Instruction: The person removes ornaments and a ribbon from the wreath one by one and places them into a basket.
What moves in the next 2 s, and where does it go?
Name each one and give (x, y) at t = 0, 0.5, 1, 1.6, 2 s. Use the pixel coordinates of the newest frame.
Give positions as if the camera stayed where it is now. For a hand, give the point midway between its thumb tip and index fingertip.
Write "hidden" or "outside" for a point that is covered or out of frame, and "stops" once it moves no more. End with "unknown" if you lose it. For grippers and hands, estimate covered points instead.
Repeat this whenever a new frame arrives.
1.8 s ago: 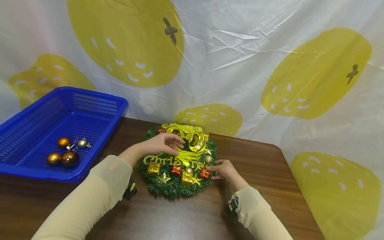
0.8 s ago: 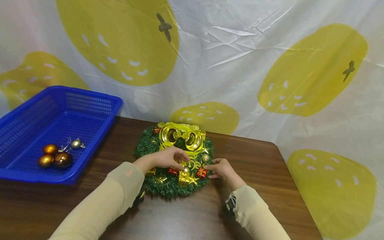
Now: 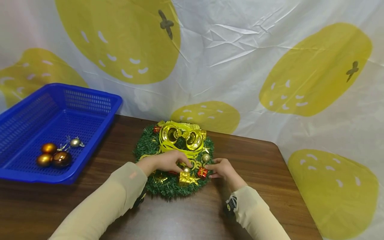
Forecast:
small gold ball ornament: (187, 170) (186, 165) (185, 158) (181, 152) (173, 144)
left hand: (190, 167) (191, 163) (190, 156) (185, 150) (179, 143)

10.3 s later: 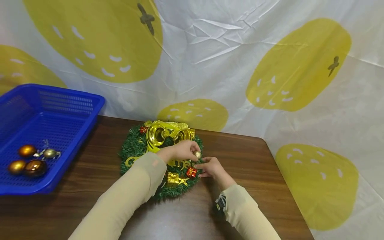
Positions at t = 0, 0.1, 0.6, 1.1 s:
small gold ball ornament with string: (197, 155) (198, 154) (196, 150) (188, 144)
left hand: (201, 154) (201, 154) (200, 149) (193, 144)

